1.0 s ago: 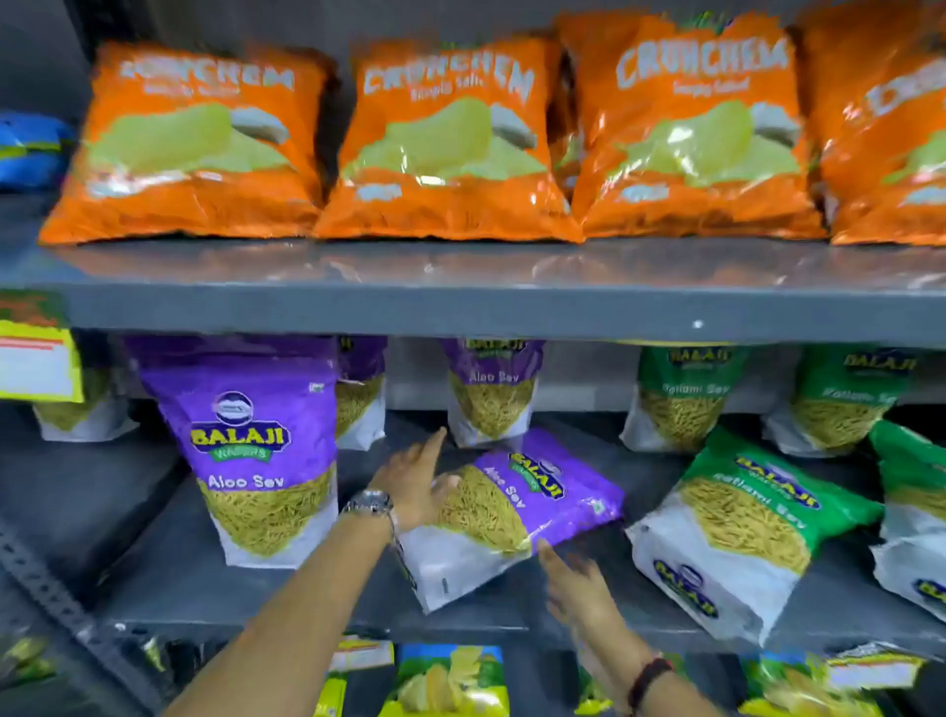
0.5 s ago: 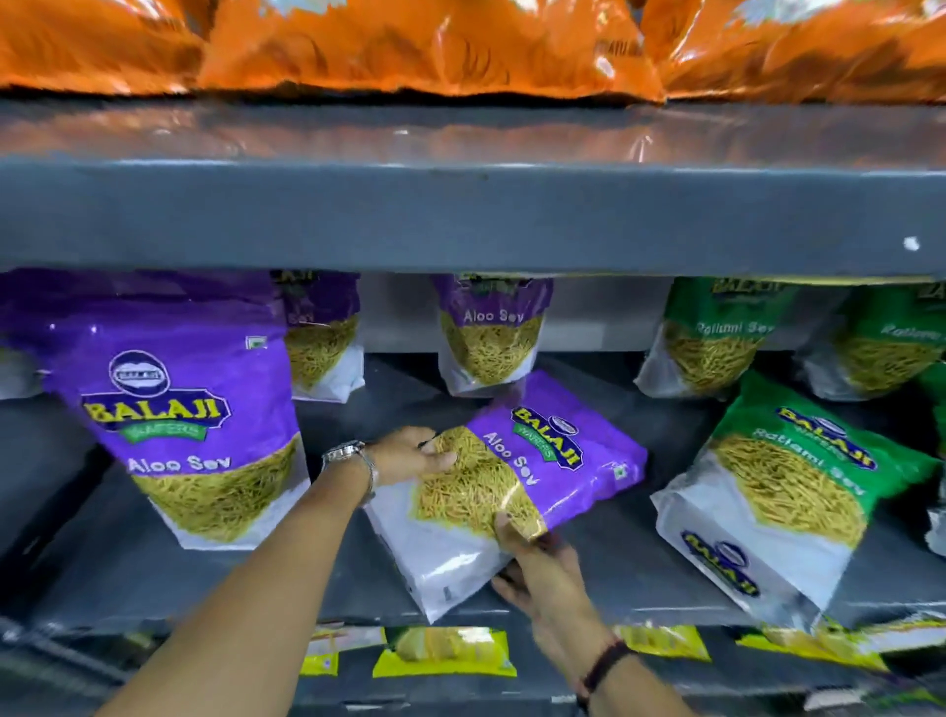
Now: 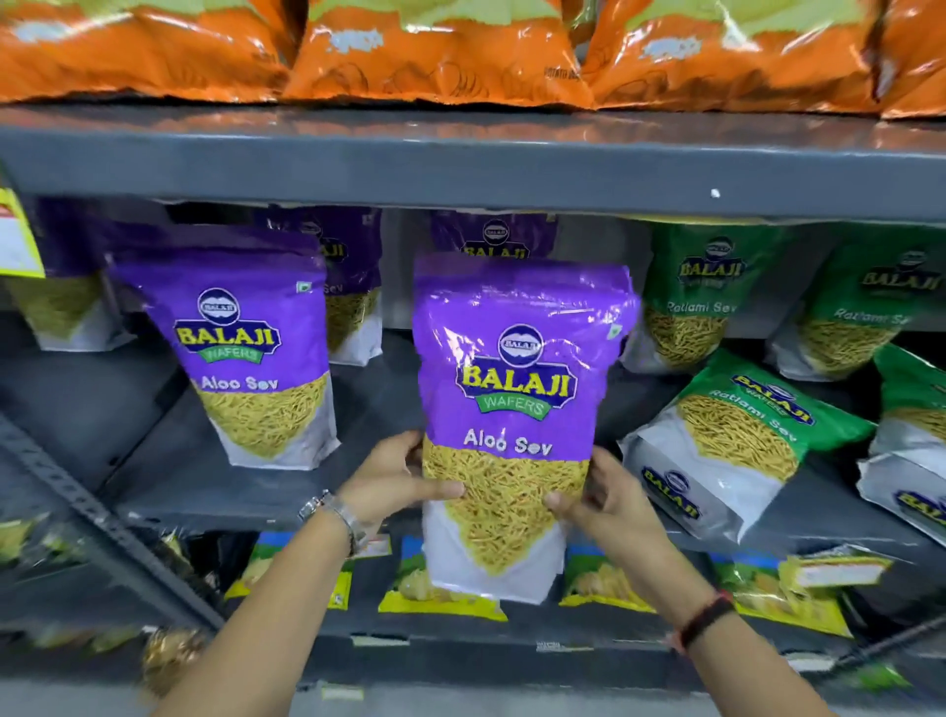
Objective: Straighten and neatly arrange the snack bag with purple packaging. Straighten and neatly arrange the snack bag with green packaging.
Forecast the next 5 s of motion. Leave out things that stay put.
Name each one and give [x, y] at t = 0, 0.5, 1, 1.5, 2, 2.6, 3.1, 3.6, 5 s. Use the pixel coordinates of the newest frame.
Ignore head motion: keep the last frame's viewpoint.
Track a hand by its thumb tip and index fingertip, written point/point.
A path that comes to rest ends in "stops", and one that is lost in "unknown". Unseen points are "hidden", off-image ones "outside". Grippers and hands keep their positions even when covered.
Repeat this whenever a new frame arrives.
purple Aloo Sev snack bag: [511, 426] [488, 353] [458, 351] stops
green Ratlami Sev snack bag: [735, 444] [735, 444] [735, 444] [735, 438] [862, 424] [850, 374] [735, 365] [734, 352] [734, 352]
green Ratlami Sev snack bag: [912, 444] [912, 444] [912, 444] [912, 444] [912, 444] [912, 444] [912, 444] [905, 467] [903, 372]
left hand: [459, 497]/[455, 456] [451, 414]/[434, 373] [502, 482]/[466, 491] [707, 420]/[671, 435] [783, 483]/[748, 451] [790, 450]/[730, 409] [701, 427]/[650, 414] [933, 432]/[846, 426] [914, 446]/[863, 407]
right hand: [537, 502]/[550, 457] [516, 420]/[525, 372] [579, 402]/[595, 364] [742, 452]/[752, 453] [862, 476]/[848, 433] [835, 428]/[847, 377] [758, 406]/[764, 359] outside outside

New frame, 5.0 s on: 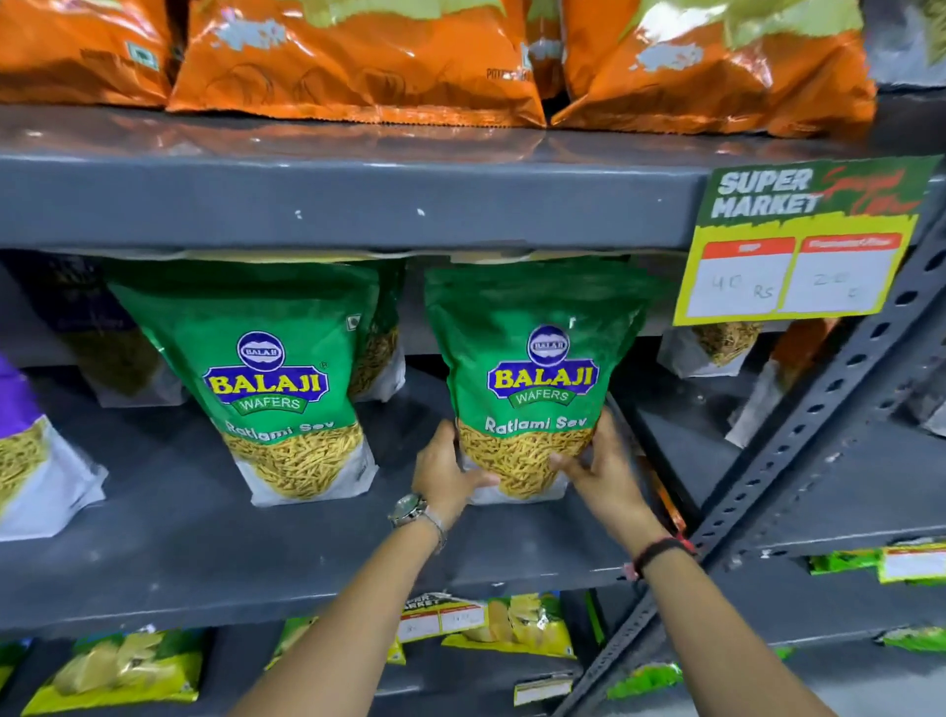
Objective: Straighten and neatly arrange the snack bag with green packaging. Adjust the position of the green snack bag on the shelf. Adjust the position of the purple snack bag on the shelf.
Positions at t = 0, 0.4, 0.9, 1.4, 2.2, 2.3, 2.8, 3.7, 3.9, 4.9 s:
purple Aloo Sev snack bag: [27, 458] [27, 458] [27, 458] [27, 458] [27, 458] [27, 458] [27, 458] [27, 458] [27, 458] outside
green Ratlami Sev snack bag: [266, 387] [266, 387] [266, 387] [266, 387] [296, 383] [312, 391] [326, 401] [331, 407] [331, 404] [231, 422]
green Ratlami Sev snack bag: [535, 387] [531, 390] [575, 396] stops
left hand: [502, 473]/[470, 432] [489, 510]/[460, 460] [512, 511]/[489, 464] [510, 513]/[487, 465] [300, 499]/[270, 468] [308, 513]/[280, 477] [305, 529]/[280, 489] [307, 532]/[278, 488] [306, 536]/[269, 476] outside
right hand: [547, 456]/[573, 400] [536, 508]/[555, 444] [569, 516]/[589, 465] [573, 522]/[601, 466] [335, 502]/[367, 455] [347, 511]/[377, 463] [358, 525]/[393, 486] [359, 526]/[394, 484] [358, 532]/[409, 465] [3, 537]/[75, 475]

